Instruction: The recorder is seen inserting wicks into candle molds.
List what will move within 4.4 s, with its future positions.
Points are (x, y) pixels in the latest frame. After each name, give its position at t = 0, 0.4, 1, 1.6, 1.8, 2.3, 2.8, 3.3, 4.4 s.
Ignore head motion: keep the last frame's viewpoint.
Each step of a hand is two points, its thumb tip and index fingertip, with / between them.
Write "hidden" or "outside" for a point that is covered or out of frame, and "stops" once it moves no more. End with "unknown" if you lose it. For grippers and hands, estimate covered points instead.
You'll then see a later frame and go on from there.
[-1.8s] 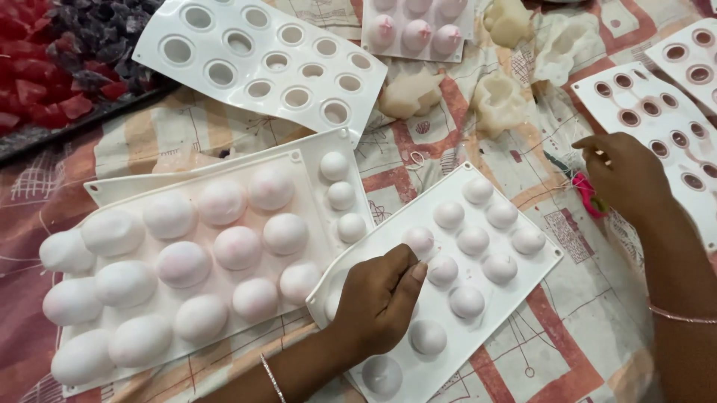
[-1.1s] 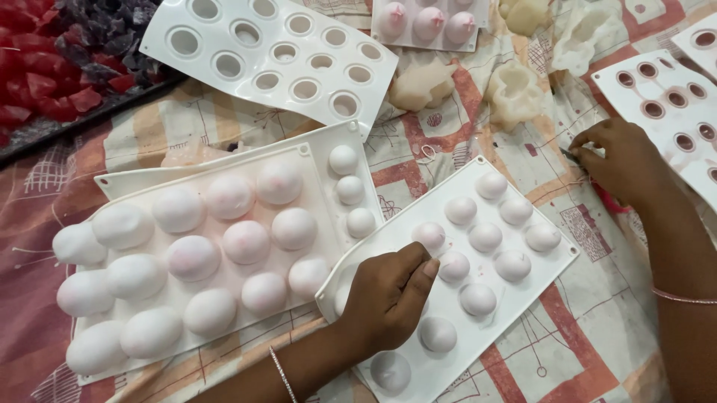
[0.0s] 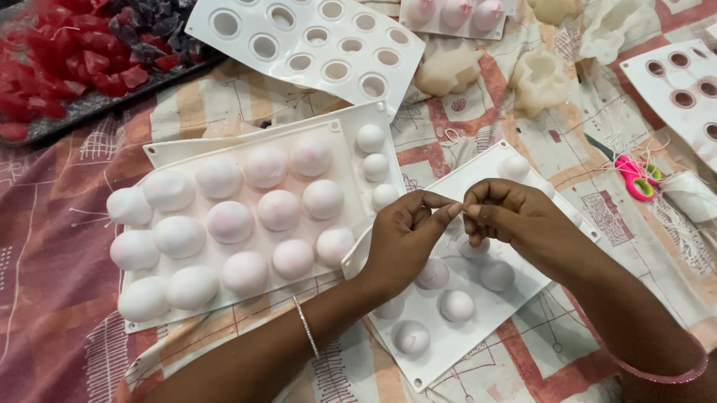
thin metal needle: hidden hidden hidden (398, 203) (400, 209) (411, 211) (412, 202) (430, 197) (444, 209)
short white wick string: (462, 208) (446, 206) (441, 220) (431, 203) (436, 208) (433, 205) (434, 202) (460, 184) (453, 210)
left hand: (452, 210)/(455, 210) (441, 204)/(443, 206) (427, 196)/(429, 200) (425, 195)/(427, 199) (428, 199)/(429, 204) (433, 201)/(435, 203) (421, 198)/(424, 202) (426, 206)/(436, 208) (434, 212)/(438, 204)
right hand: (473, 208)/(468, 215) (578, 174)/(574, 171) (450, 256)/(443, 236) (557, 179)/(552, 174) (626, 165)/(636, 150) (441, 216)/(430, 195) (447, 211)/(442, 206) (471, 183)/(472, 181) (460, 213)/(468, 207)

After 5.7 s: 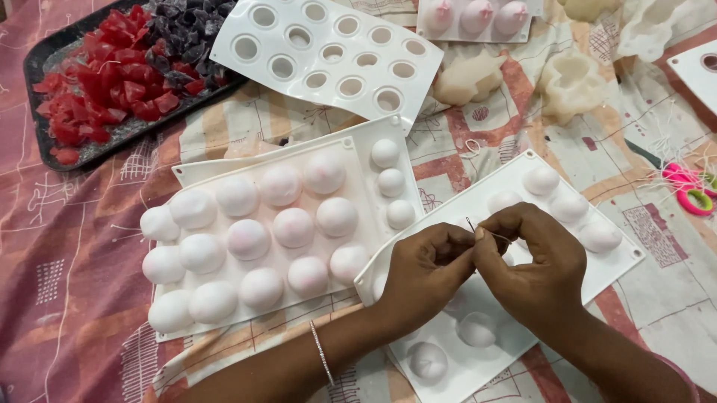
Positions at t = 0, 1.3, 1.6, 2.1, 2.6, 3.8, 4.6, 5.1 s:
white silicone mold with small domes: (499, 280) (499, 280) (499, 280) (499, 280) (499, 280) (505, 258) (503, 251) (499, 251)
thin metal needle: (470, 226) (467, 223) (482, 242) (476, 263) (477, 265) (580, 144) (563, 147) hidden
short white wick string: (497, 235) (483, 231) (470, 220) (462, 221) (466, 219) (618, 114) (568, 126) (560, 148)
left hand: (478, 251)/(477, 249) (478, 247)/(478, 250) (475, 250)/(473, 225) (453, 222)/(461, 218) (449, 217)/(456, 217) (554, 177)/(548, 152) (558, 159)/(554, 145) (557, 166)/(553, 145)
right hand: (482, 233)/(489, 230) (472, 231)/(478, 223) (484, 222)/(481, 220) (475, 225)/(467, 228) (478, 231)/(476, 233) (608, 121)/(610, 118) (573, 149)/(569, 136) (592, 154)/(568, 149)

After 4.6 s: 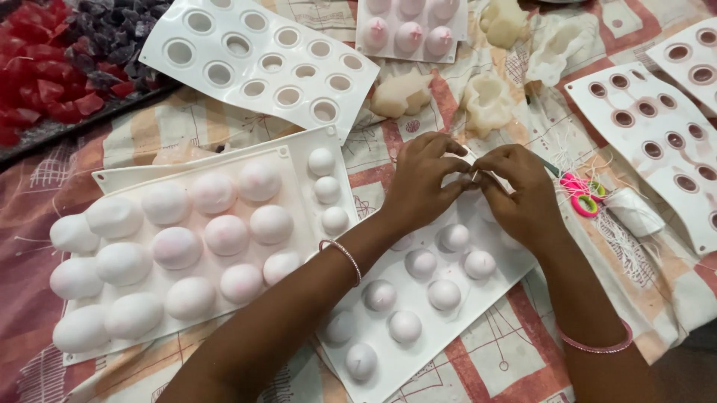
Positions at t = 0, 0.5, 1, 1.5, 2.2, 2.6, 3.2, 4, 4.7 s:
thin metal needle: (475, 175) hidden hidden hidden (528, 195) (529, 194) hidden hidden hidden
short white wick string: (470, 157) (471, 175) (463, 175) (463, 170) (463, 170) (463, 170) hidden hidden hidden
left hand: (471, 185)/(468, 172) (469, 191)/(466, 172) (473, 204)/(470, 167) (472, 191)/(465, 164) (471, 186)/(460, 165) (469, 185)/(465, 160) (468, 182)/(462, 158) (424, 104)/(406, 70) (345, 85)/(343, 86)
right hand: (484, 177)/(480, 165) (501, 182)/(484, 176) (499, 182)/(485, 176) (491, 178)/(481, 176) (507, 173)/(497, 171) (515, 167)/(512, 171) (526, 163)/(528, 156) (482, 196)/(476, 191) (495, 188)/(483, 186)

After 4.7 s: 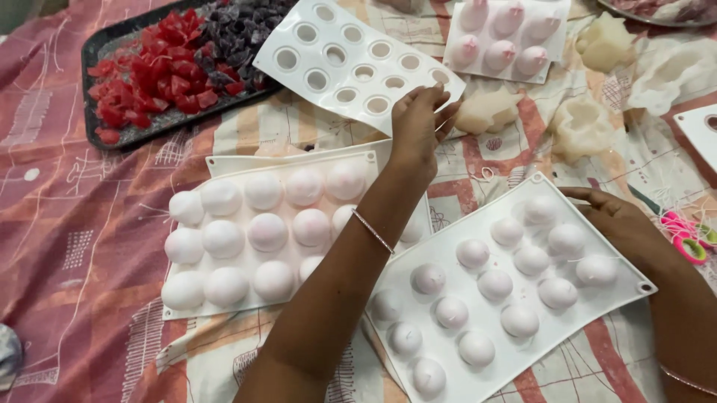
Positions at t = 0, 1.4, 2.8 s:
left hand: (434, 84)/(430, 85) (573, 144)/(546, 156) (561, 166)/(548, 170)
right hand: (592, 207)/(576, 202) (643, 193)/(640, 181) (616, 200)/(619, 200)

